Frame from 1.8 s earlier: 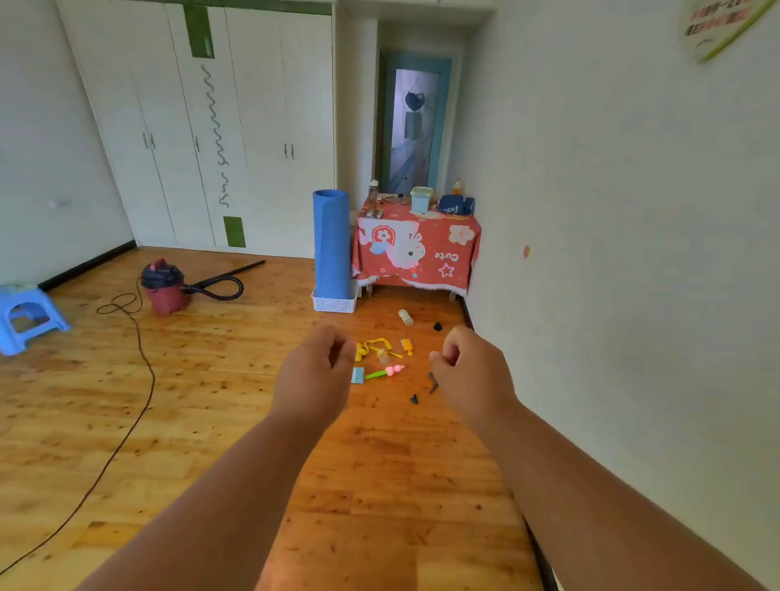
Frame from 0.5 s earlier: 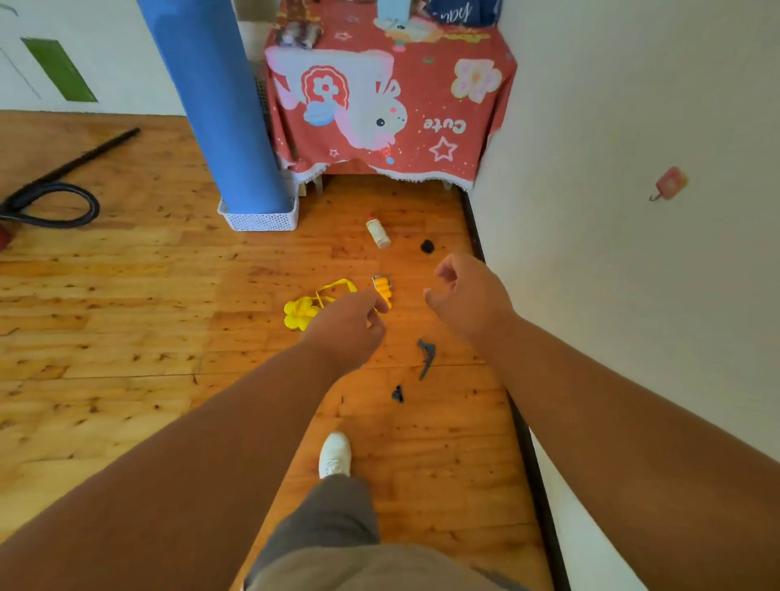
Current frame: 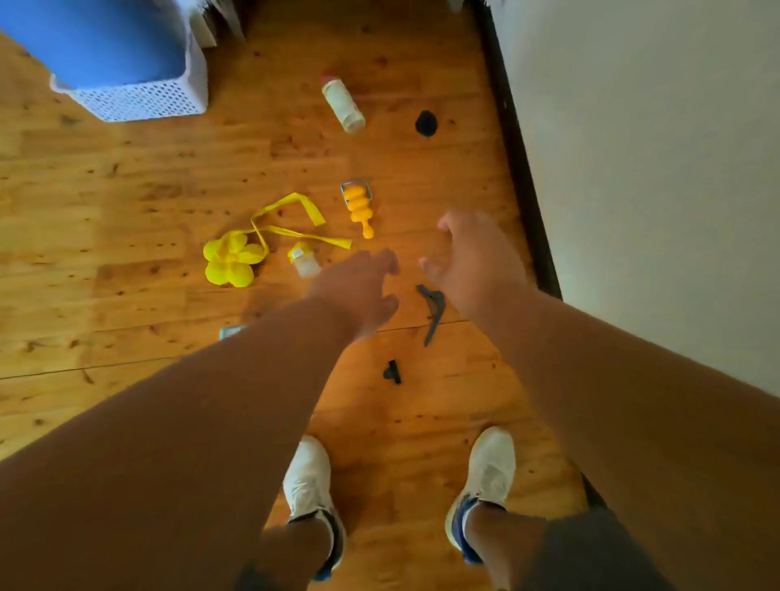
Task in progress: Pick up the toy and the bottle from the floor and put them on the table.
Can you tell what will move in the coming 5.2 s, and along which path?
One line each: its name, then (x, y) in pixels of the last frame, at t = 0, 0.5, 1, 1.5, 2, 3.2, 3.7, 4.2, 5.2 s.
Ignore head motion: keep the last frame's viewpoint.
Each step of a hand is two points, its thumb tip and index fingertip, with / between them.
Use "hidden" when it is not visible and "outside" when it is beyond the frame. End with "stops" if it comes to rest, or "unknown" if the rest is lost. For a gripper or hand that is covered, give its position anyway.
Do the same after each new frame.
small black plastic piece: (391, 372) (391, 372) (403, 332) (398, 259) outside outside outside outside outside
dark gray plastic clamp: (434, 310) (434, 310) (428, 306) (433, 264) outside outside outside outside outside
left hand: (397, 297)/(397, 274) (394, 373)/(404, 346) (404, 334)/(394, 326) (406, 258)/(398, 268) outside outside outside outside outside
right hand: (423, 259)/(439, 224) (418, 321)/(427, 296) (436, 333)/(435, 331) (435, 289)/(440, 287) outside outside outside outside outside

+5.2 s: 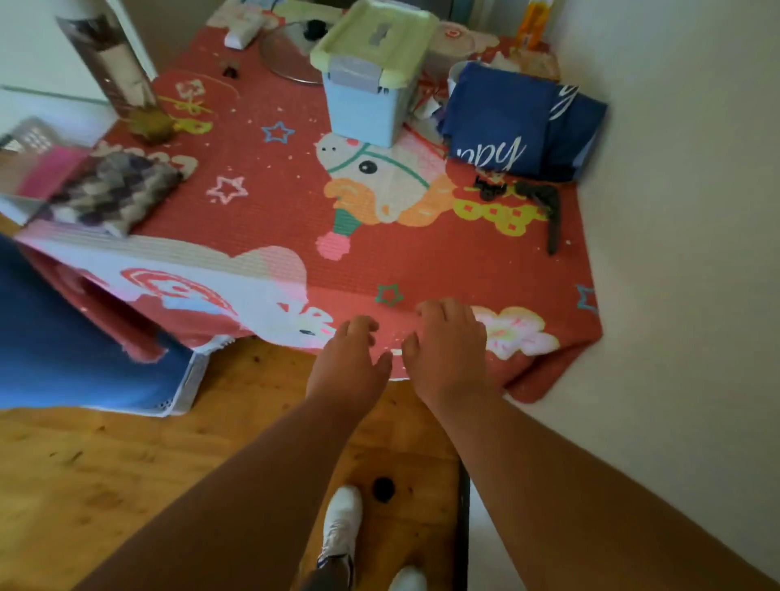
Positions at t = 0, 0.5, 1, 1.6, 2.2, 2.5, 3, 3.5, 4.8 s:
dish soap bottle with red cap: (307, 434) (307, 434) (307, 434) (303, 438) (304, 407) (273, 368) (288, 230) (453, 146) (459, 122)
round black cap: (383, 489) (383, 489) (383, 489) (371, 468) (355, 443) (343, 430) (470, 324) (535, 213) hidden
left hand: (391, 353)/(378, 325) (341, 473)/(331, 456) (338, 459)/(320, 441) (318, 458)/(292, 432) (325, 435)/(291, 418) (295, 421)/(252, 387) (317, 339)/(260, 244) (473, 197)/(448, 150) (455, 155)/(425, 116)
right hand: (411, 336)/(418, 317) (361, 460)/(366, 434) (373, 510)/(375, 470) (376, 495)/(373, 478) (365, 446)/(362, 428) (360, 423)/(356, 412) (499, 315)/(495, 280) (548, 222)/(538, 197) (485, 157)/(481, 141)

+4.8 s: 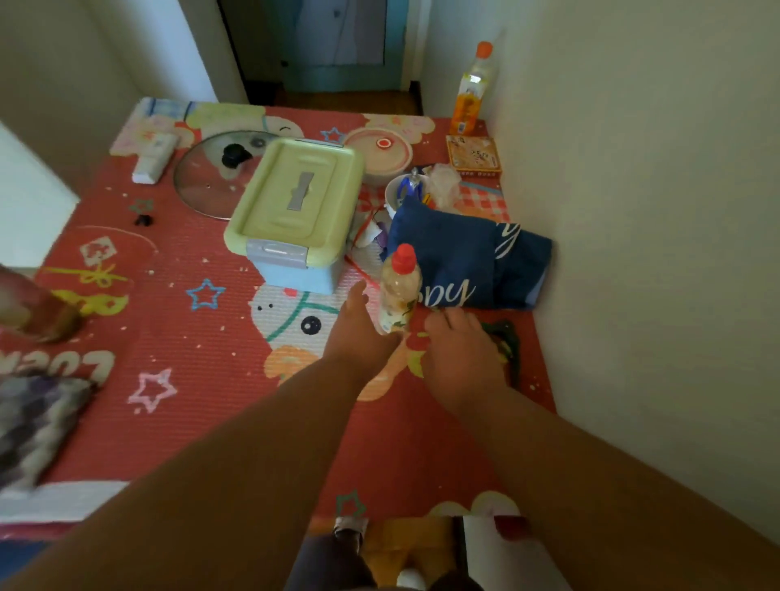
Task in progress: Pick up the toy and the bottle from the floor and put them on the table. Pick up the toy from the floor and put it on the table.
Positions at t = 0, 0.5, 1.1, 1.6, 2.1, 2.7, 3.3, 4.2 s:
small clear jar with yellow lid: hidden hidden outside outside outside outside outside (341, 575)
left hand: (402, 335)/(363, 285) outside outside outside outside outside outside outside
right hand: (433, 345)/(428, 320) (227, 583)/(224, 554) outside outside outside outside outside (320, 577)/(357, 501)

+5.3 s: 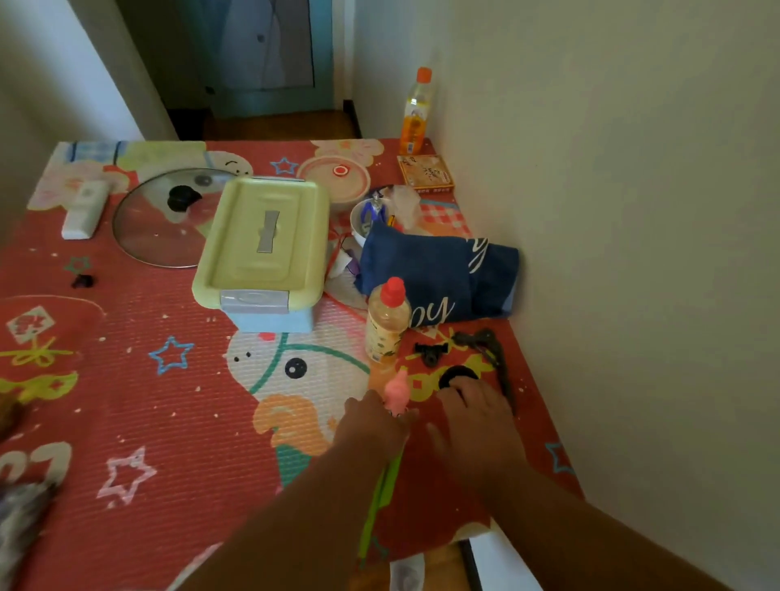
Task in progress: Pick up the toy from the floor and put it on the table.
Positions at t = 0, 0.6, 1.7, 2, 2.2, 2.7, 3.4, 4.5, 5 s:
pink and green gourd flute toy: (390, 439) (412, 447) (408, 420) stops
left hand: (416, 408)/(377, 401) (432, 400)/(380, 407) outside outside outside outside outside outside outside
right hand: (429, 421)/(438, 395) (442, 433)/(436, 413) outside outside outside outside outside outside outside

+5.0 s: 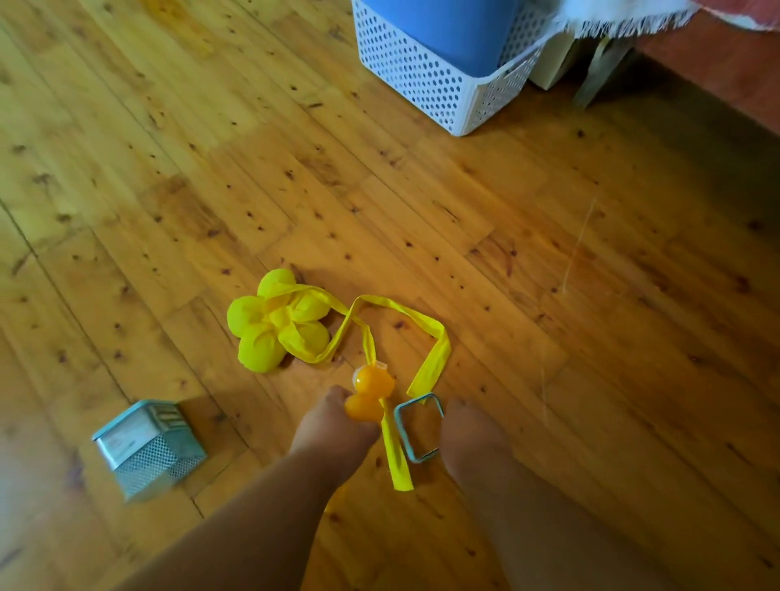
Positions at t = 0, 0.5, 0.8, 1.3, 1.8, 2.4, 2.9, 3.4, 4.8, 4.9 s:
orange ribbed shaker toy: (367, 402) (435, 318) hidden hidden hidden hidden hidden hidden hidden hidden
light blue square ring: (422, 428) (545, 301) hidden hidden hidden hidden hidden hidden hidden hidden
left hand: (380, 423)/(360, 398) (457, 352)/(435, 323) unknown
right hand: (449, 421)/(450, 406) (581, 289)/(573, 282) unknown

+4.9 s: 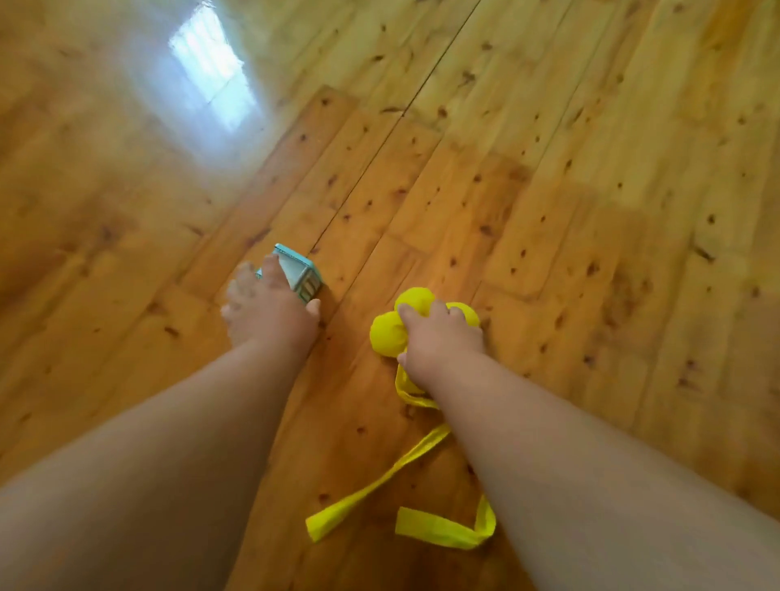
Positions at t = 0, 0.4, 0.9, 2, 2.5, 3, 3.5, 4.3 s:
light blue mesh box: (295, 273) (310, 284) (328, 284) hidden hidden hidden hidden hidden
yellow plush flower with ribbons: (419, 328) (436, 337) (420, 284) hidden hidden hidden hidden hidden
left hand: (314, 299)/(264, 257) (312, 306)/(286, 256) (339, 302)/(305, 258) unknown
right hand: (403, 356)/(401, 308) (448, 347)/(434, 326) (429, 303)/(423, 270) unknown

